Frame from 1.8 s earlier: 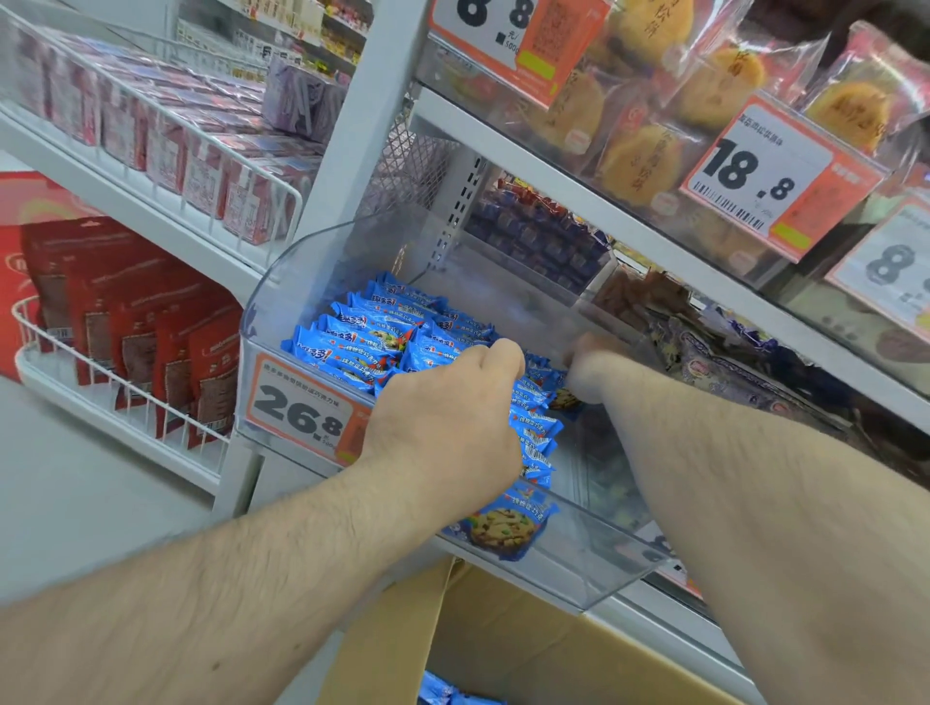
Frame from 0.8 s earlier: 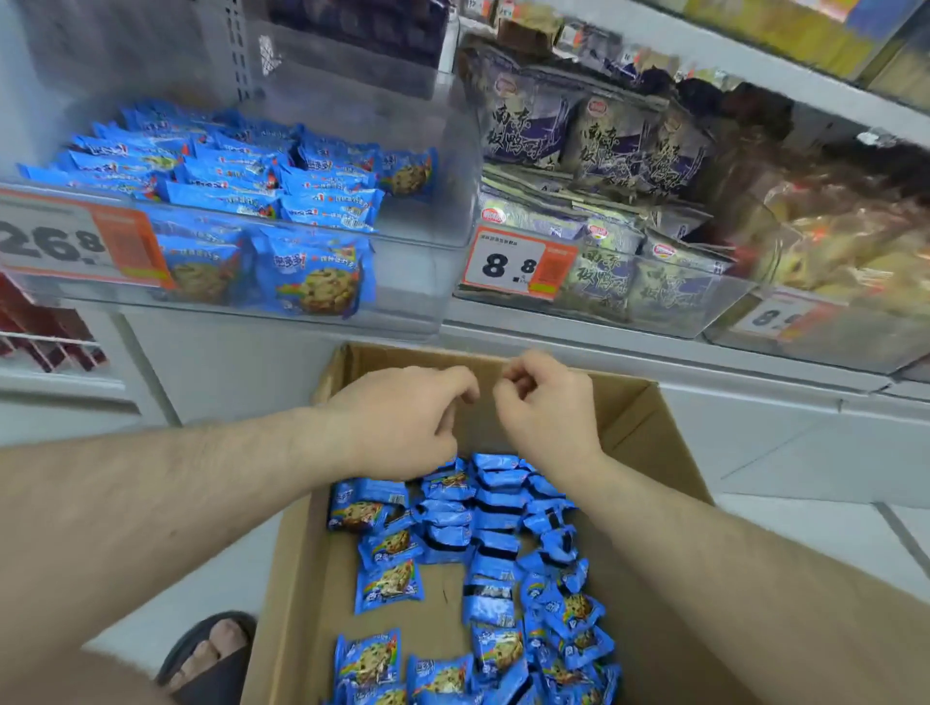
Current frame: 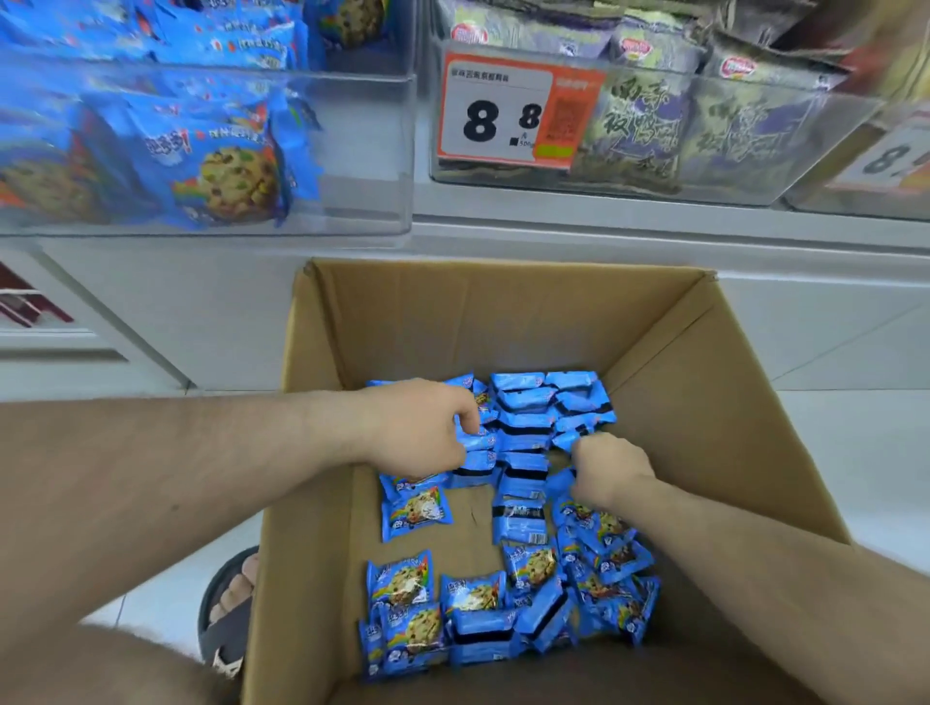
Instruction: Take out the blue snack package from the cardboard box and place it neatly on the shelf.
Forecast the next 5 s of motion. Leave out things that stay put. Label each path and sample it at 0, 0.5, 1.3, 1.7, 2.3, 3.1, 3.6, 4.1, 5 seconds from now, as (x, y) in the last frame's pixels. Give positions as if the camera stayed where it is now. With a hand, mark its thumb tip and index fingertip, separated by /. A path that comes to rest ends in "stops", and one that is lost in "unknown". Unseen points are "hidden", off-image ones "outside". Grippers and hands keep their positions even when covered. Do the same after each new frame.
blue cookie packet: hidden (483, 362) (433, 371) (392, 299) (323, 175) outside hidden hidden hidden
blue cookie packet: hidden hidden (534, 443) (494, 312) (402, 245) outside (335, 0) (334, 7) (358, 31)
left hand: (457, 441)/(470, 429) (489, 374)/(486, 363) (435, 374)/(440, 367) (419, 359)/(447, 283) (366, 341)/(374, 169) (170, 14)/outside (120, 10)/(128, 83) (93, 7)/(125, 72) (128, 8)/(150, 16)
right hand: (588, 473)/(589, 474) (529, 394)/(537, 405) (521, 451)/(539, 423) (428, 323)/(492, 223) (338, 256)/(358, 134) outside outside outside outside

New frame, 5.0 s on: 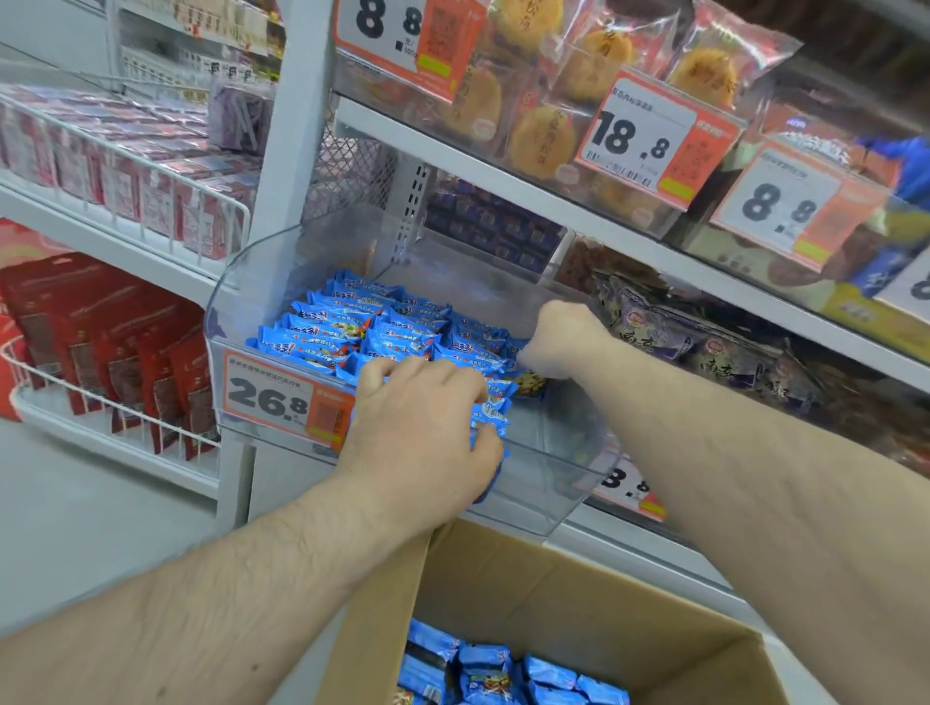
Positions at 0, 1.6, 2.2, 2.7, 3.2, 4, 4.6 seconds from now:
blue cookie packet: hidden hidden outside outside (553, 630) (558, 488) (556, 295)
blue cookie packet: hidden hidden hidden outside (596, 641) (550, 518) (551, 320)
left hand: (496, 418)/(485, 405) outside outside outside/(545, 692) outside/(594, 614) (579, 593)/(608, 466) (500, 439)/(488, 405)
right hand: (532, 351)/(543, 350) outside outside outside outside/(616, 600) (547, 585)/(554, 448) (572, 322)/(573, 289)

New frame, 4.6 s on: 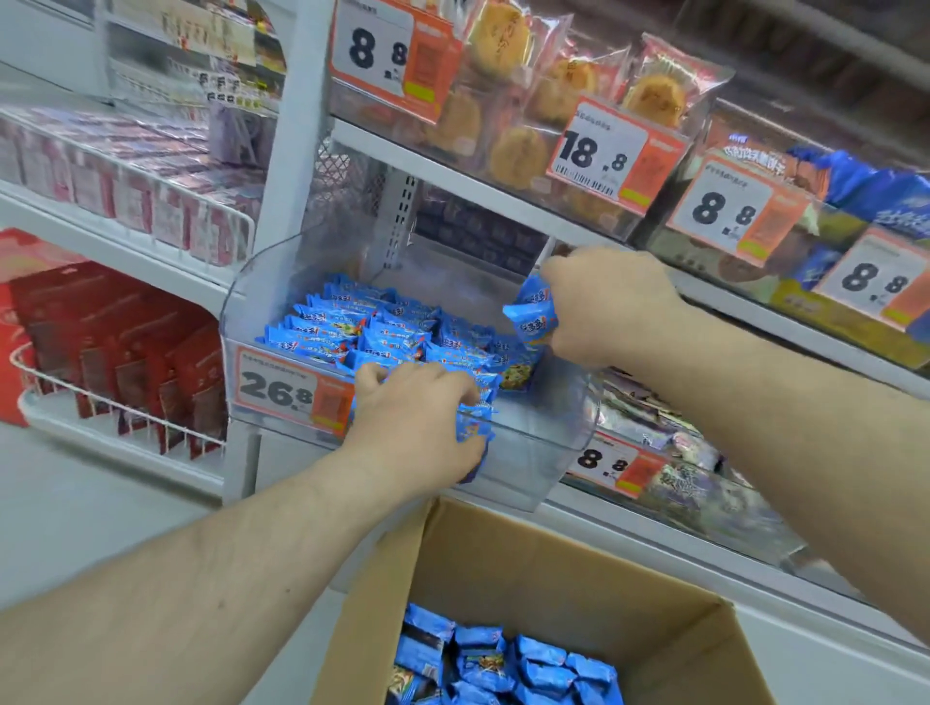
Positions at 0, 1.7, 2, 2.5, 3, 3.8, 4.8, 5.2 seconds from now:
blue cookie packet: (532, 318) (514, 393) stops
blue cookie packet: hidden hidden hidden hidden hidden (524, 664) (513, 594) (555, 601)
blue cookie packet: hidden hidden hidden hidden hidden hidden (605, 641) (640, 632)
left hand: (487, 424)/(476, 395) (487, 421)/(485, 395) (544, 495)/(538, 485) (501, 658)/(510, 651) (486, 642)/(492, 640) (510, 689)/(522, 641) (504, 609)/(528, 570) (557, 669)/(587, 582)
right hand: (549, 319)/(550, 290) (525, 362)/(529, 364) (567, 440)/(564, 444) outside outside outside (631, 672)/(626, 637) (664, 659)/(661, 625)

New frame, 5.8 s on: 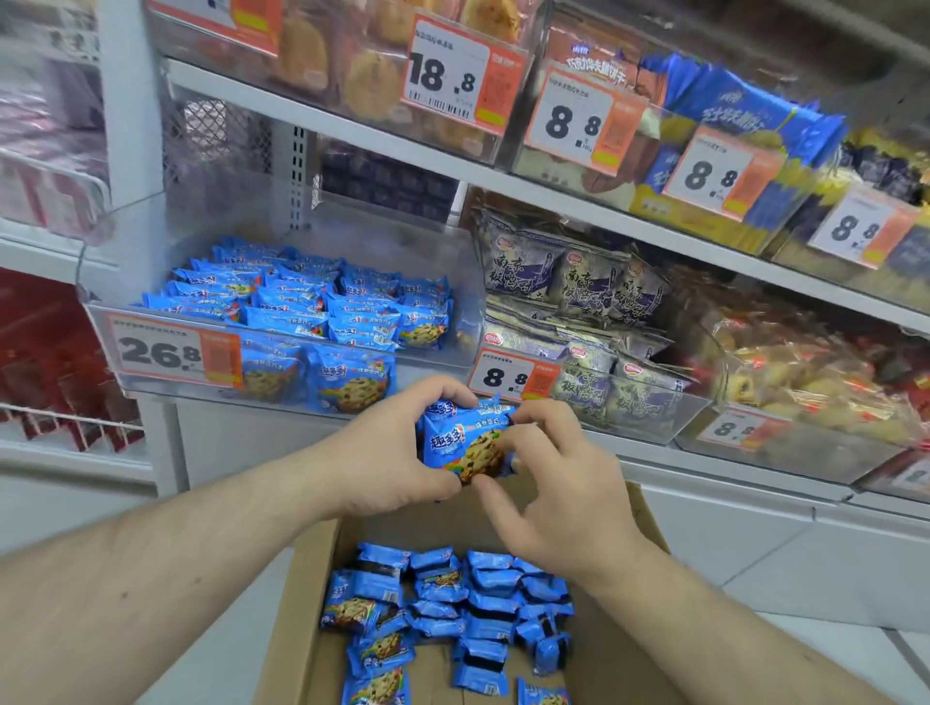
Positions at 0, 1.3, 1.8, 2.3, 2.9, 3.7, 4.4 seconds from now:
blue cookie packet: (448, 422) (391, 274) (409, 314) hidden hidden hidden hidden
blue cookie packet: (471, 443) (398, 291) (417, 329) (416, 351) (423, 355) stops
left hand: (456, 485)/(479, 409) (341, 339)/(338, 305) (340, 355)/(344, 345) (339, 356)/(344, 346) (386, 365)/(389, 342) (457, 612)/(470, 599) (440, 613)/(448, 587)
right hand: (478, 477)/(504, 443) (420, 278)/(414, 269) (413, 345)/(423, 315) (428, 322)/(418, 314) (413, 300)/(417, 302) outside (481, 696)/(483, 674)

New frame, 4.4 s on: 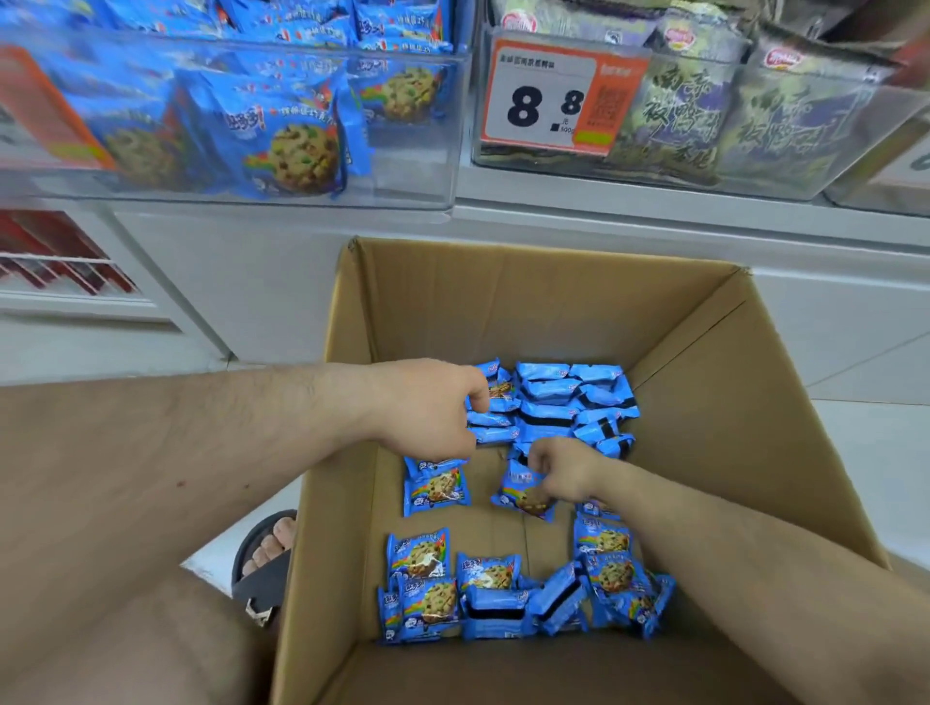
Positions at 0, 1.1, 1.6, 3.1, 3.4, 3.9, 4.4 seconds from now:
blue cookie packet: (526, 490) (481, 426) (475, 356) outside (358, 35) (366, 67) (380, 71)
blue cookie packet: hidden (589, 493) (582, 347) (348, 26) (388, 57) (391, 109) (404, 115)
left hand: (470, 436)/(482, 406) (456, 438)/(489, 396) (445, 386)/(479, 326) (204, 43)/outside (226, 90)/(243, 51) (235, 98)/(244, 63) (254, 104)/(240, 68)
right hand: (534, 493)/(536, 476) (601, 502)/(606, 489) (575, 371)/(580, 351) outside (394, 83)/outside (417, 37)/(397, 38) (399, 16)/(401, 42)

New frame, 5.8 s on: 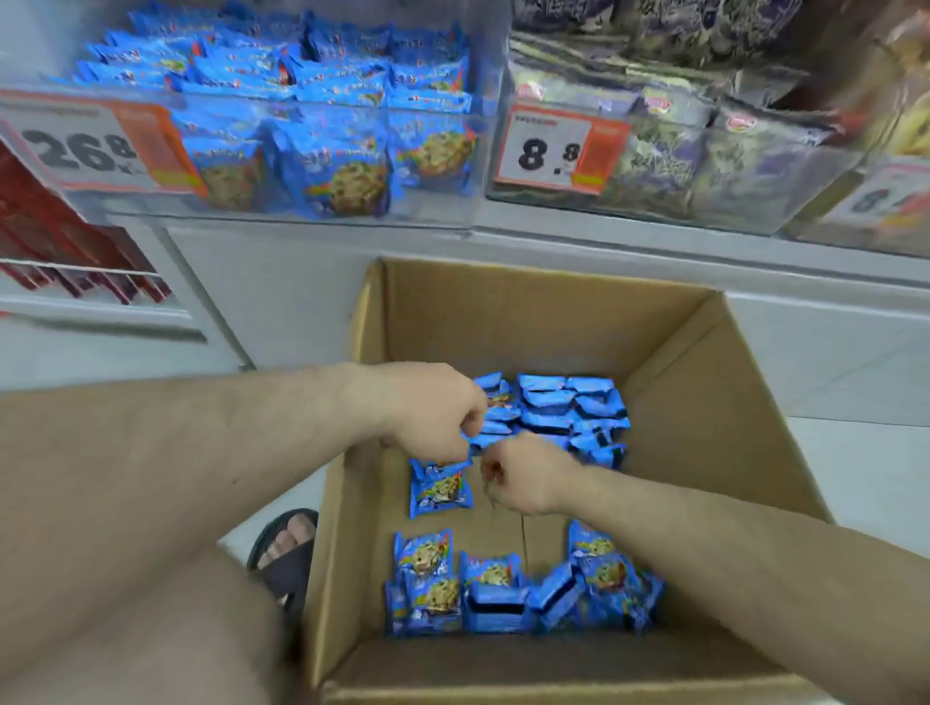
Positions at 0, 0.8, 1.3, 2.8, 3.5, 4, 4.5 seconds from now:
blue cookie packet: hidden (501, 430) (466, 412) (485, 265) outside (428, 122) (422, 149)
left hand: (466, 434)/(480, 431) (496, 391)/(476, 408) (459, 424)/(487, 395) (486, 309)/(511, 218) (359, 108)/outside (325, 143)/(339, 145) (322, 136)/(326, 140)
right hand: (495, 478)/(495, 483) (513, 438)/(513, 417) (511, 536)/(510, 536) (471, 309)/(484, 189) (418, 39)/outside (426, 109)/(373, 62) (398, 115)/(400, 85)

